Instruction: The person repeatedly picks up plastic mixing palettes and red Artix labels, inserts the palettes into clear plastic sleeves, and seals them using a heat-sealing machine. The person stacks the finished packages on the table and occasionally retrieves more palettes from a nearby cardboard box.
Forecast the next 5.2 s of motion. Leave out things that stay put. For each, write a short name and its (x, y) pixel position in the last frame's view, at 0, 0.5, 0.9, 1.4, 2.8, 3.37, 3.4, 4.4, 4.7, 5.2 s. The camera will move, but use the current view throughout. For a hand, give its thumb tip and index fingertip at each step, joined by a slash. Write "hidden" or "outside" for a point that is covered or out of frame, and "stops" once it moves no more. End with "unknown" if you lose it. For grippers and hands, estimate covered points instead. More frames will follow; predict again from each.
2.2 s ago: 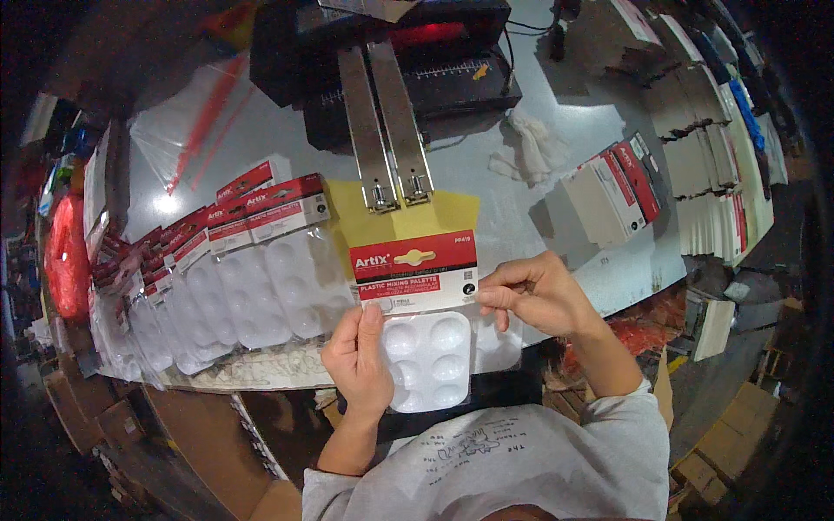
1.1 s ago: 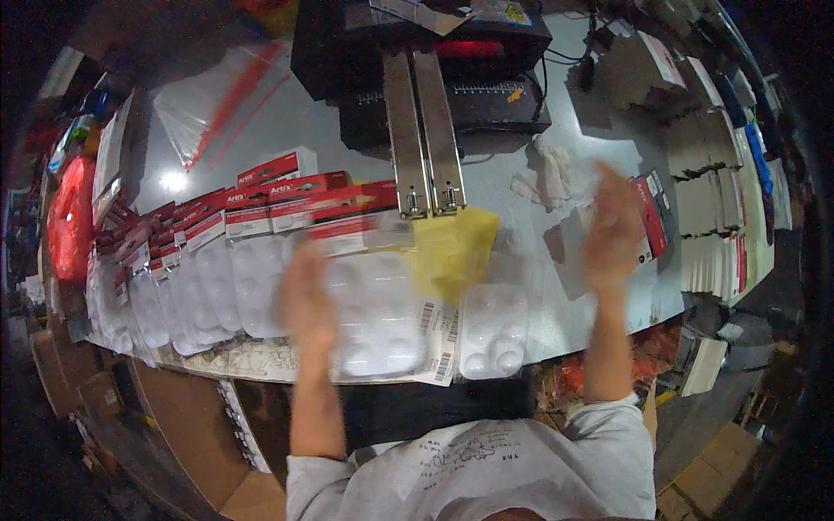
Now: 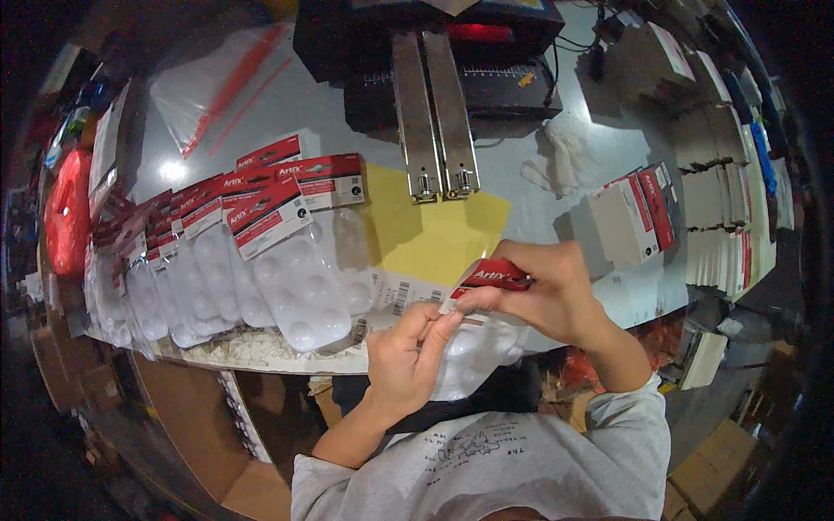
white palette in clear sleeve: (472, 358) (447, 354) (439, 312) (439, 280) (306, 291) (306, 291) (306, 291) (306, 291) (306, 291) hidden
red Artix label: (493, 283) (451, 269) (425, 218) (418, 183) (280, 208) (280, 208) (280, 208) (280, 208) (280, 208) hidden
white palette in clear sleeve: hidden hidden (503, 328) (503, 328) (462, 395) (446, 362) (446, 359) (437, 276) (312, 292) (267, 261)
red Artix label: (645, 212) (645, 212) (645, 212) (645, 212) (495, 319) (444, 270) (442, 267) (420, 182) (282, 200) (244, 201)
left hand: (451, 316)/(442, 319) (395, 299)/(408, 316) (381, 243)/(395, 256) (378, 220)/(387, 220) (443, 344)/(445, 353) (391, 294)/(407, 305) (389, 289)/(405, 302) (380, 220)/(386, 223) (268, 227)/(249, 223) (333, 260)/(314, 218)
right hand: (474, 307)/(486, 270) (510, 306)/(503, 309) (485, 238)/(476, 246) (487, 212)/(477, 219) (477, 338)/(489, 313) (504, 304)/(497, 310) (502, 300)/(495, 308) (480, 207)/(467, 215) (591, 237)/(571, 238) (422, 295)/(417, 246)

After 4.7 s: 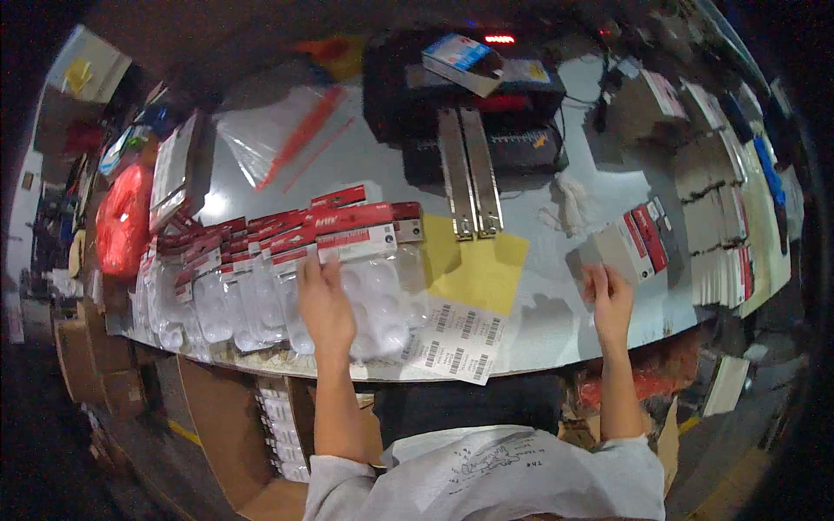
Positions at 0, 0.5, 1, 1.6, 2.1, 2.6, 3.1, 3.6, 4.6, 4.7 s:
white palette in clear sleeve: (374, 307) (328, 286) (273, 284) hidden hidden hidden hidden hidden hidden hidden
red Artix label: (354, 234) (312, 235) (263, 238) hidden hidden hidden hidden hidden hidden hidden
pile of packaged palettes with red labels: (241, 284) (244, 281) (214, 284) (245, 277) (245, 267) stops
left hand: (345, 254)/(325, 250) (388, 288)/(374, 253) (330, 286)/(318, 252) (190, 357)/(166, 352) (331, 318)/(305, 271) (514, 249)/(532, 210) (652, 362)/(673, 337) (647, 405)/(667, 386) (638, 402)/(659, 380) (638, 401)/(658, 380)
right hand: (595, 266)/(581, 269) (459, 320)/(457, 279) (467, 320)/(461, 279) (471, 315)/(464, 277) (456, 324)/(463, 284) (585, 462)/(604, 459) (472, 485)/(465, 486) outside outside outside

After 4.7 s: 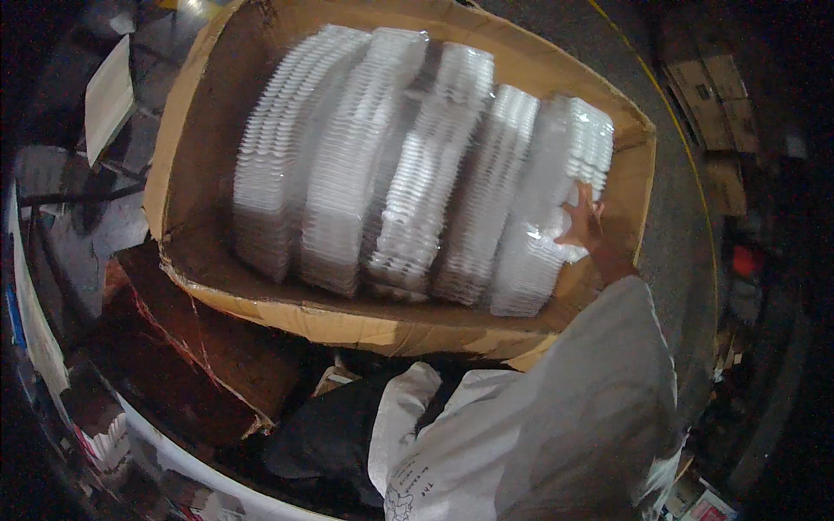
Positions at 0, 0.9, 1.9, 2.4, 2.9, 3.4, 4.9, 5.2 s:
stack of sleeved white palettes: (571, 163) (568, 165) (567, 164) outside outside outside outside outside
left hand: (203, 461)/(178, 451) (226, 494)/(202, 485) (244, 513)/(222, 507) outside outside/(334, 508) outside/(362, 497) outside outside
right hand: (558, 243)/(562, 206) (561, 233)/(569, 192) (552, 225)/(555, 177) (416, 497)/(338, 499) outside outside outside outside

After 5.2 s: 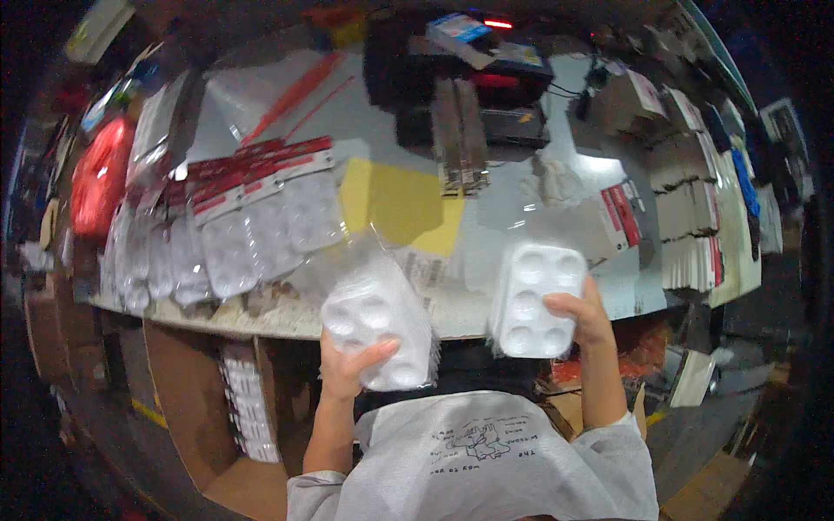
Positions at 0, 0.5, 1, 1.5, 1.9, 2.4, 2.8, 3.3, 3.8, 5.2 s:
stack of sleeved white palettes: (380, 328) (437, 299) (441, 315) stops
stack of sleeved white palettes: (540, 301) (516, 284) (522, 300) stops
white palette in clear sleeve: hidden hidden (450, 313) (449, 315) (462, 328) (469, 318) (461, 316) (458, 311) (453, 268) (335, 233)
red Artix label: hidden (613, 224) (613, 224) (616, 215) (619, 208) (507, 240) (493, 252) (456, 243) (443, 197) (311, 187)
red Artix label: hidden hidden hidden hidden hidden (610, 208) (610, 208) (610, 208) (610, 208) (504, 236)
left hand: (394, 350)/(379, 298) (434, 304)/(406, 280) (412, 276)/(389, 258) (417, 269)/(405, 271) (438, 271)/(448, 272) (466, 275)/(472, 271) (453, 272)/(453, 276) (421, 259)/(428, 271) (411, 209)/(411, 232) (454, 278)/(457, 285)
right hand: (540, 300)/(544, 253) (512, 313)/(525, 273) (551, 183)/(565, 155) (577, 190)/(582, 172) (611, 219)/(640, 199) (512, 248)/(518, 227) (491, 262)/(495, 248) (509, 266)/(505, 272) (492, 208)/(488, 218) (502, 252)/(506, 223)

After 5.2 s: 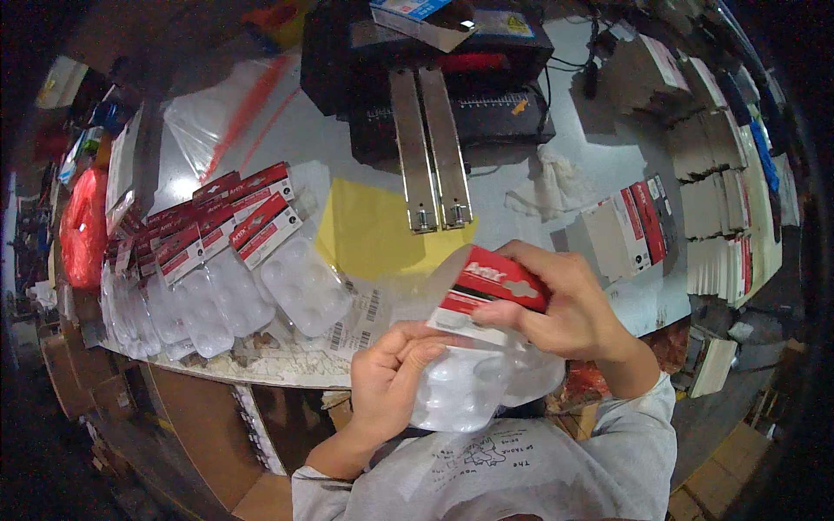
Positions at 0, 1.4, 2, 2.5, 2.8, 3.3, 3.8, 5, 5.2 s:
white palette in clear sleeve: (459, 387) (441, 311) (346, 334) stops
red Artix label: (493, 296) (423, 215) (365, 272) stops
white palette in clear sleeve: hidden hidden (538, 306) (548, 312) (560, 281) (464, 379) (460, 380) (432, 322) (303, 305)
red Artix label: (639, 228) (639, 228) (639, 228) (651, 212) (653, 210) (508, 297) (481, 301) (419, 218) (269, 236)
left hand: (433, 344)/(439, 348) (388, 243)/(395, 259) (269, 282)/(262, 265) (567, 263)/(543, 244) (574, 244)/(553, 235) (450, 337)/(460, 327) (440, 330)/(439, 334) (373, 257)/(370, 269) (260, 279)/(250, 278)
right hand: (489, 320)/(497, 268) (486, 233)/(478, 243) (620, 222)/(664, 196) (610, 217)/(664, 194) (618, 213)/(659, 197) (500, 311)/(510, 284) (483, 317)/(493, 291) (552, 216)/(546, 213) (642, 212)/(664, 190)

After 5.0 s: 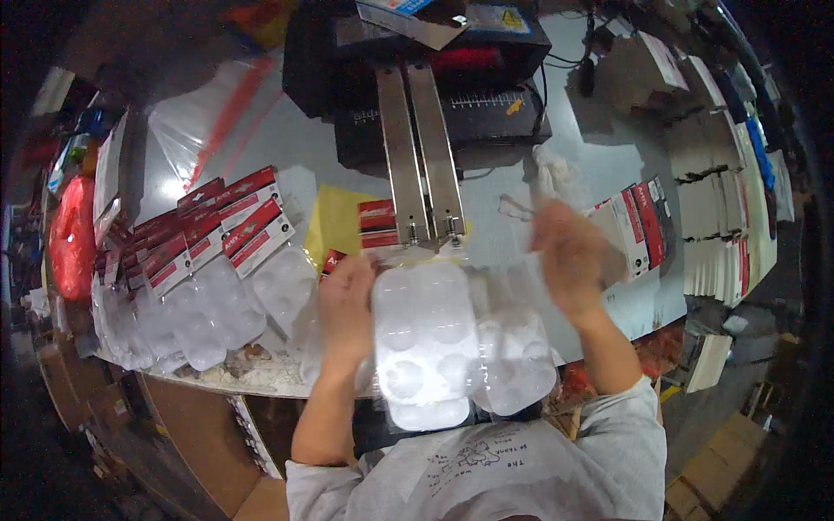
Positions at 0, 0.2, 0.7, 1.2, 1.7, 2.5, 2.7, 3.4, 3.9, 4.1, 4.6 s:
white palette in clear sleeve: (425, 332) (293, 317) (293, 317) (293, 317) (293, 317) (293, 317) hidden hidden hidden hidden hidden
red Artix label: (409, 227) (254, 247) (254, 247) (254, 247) (254, 247) (254, 247) hidden hidden hidden hidden hidden
white palette in clear sleeve: hidden (425, 369) (421, 377) (449, 393) (435, 382) (429, 319) (318, 335) (269, 333) stops
red Artix label: (639, 231) (639, 219) (640, 217) (474, 324) (439, 296) (413, 218) (277, 246) (233, 267) stops
white palette in clear sleeve: hidden hidden hidden hidden hidden (425, 394) (425, 394) (434, 387) (457, 396) (450, 391) (434, 382)
red Artix label: hidden hidden hidden (640, 232) (640, 232) (640, 232) (640, 232) (642, 230) (473, 356) (482, 338) (427, 300)
left hand: (362, 268)/(360, 279) (247, 293)/(237, 291) (369, 337)/(360, 335) (426, 349)/(425, 353) (387, 331)/(394, 333) (366, 259)/(370, 272) (255, 278)/(241, 264) (395, 346)/(402, 337) (439, 355)/(440, 354) (430, 354)/(431, 354) (375, 323)/(390, 330)
right hand: (548, 222)/(542, 219) (640, 215)/(662, 192) (617, 224)/(654, 203) (465, 336)/(467, 307) (492, 313)/(499, 303) (495, 231)/(488, 230) (612, 198)/(648, 170) (618, 223)/(649, 198) (465, 356)/(477, 326) (478, 348)/(488, 315) (488, 322)/(480, 334)

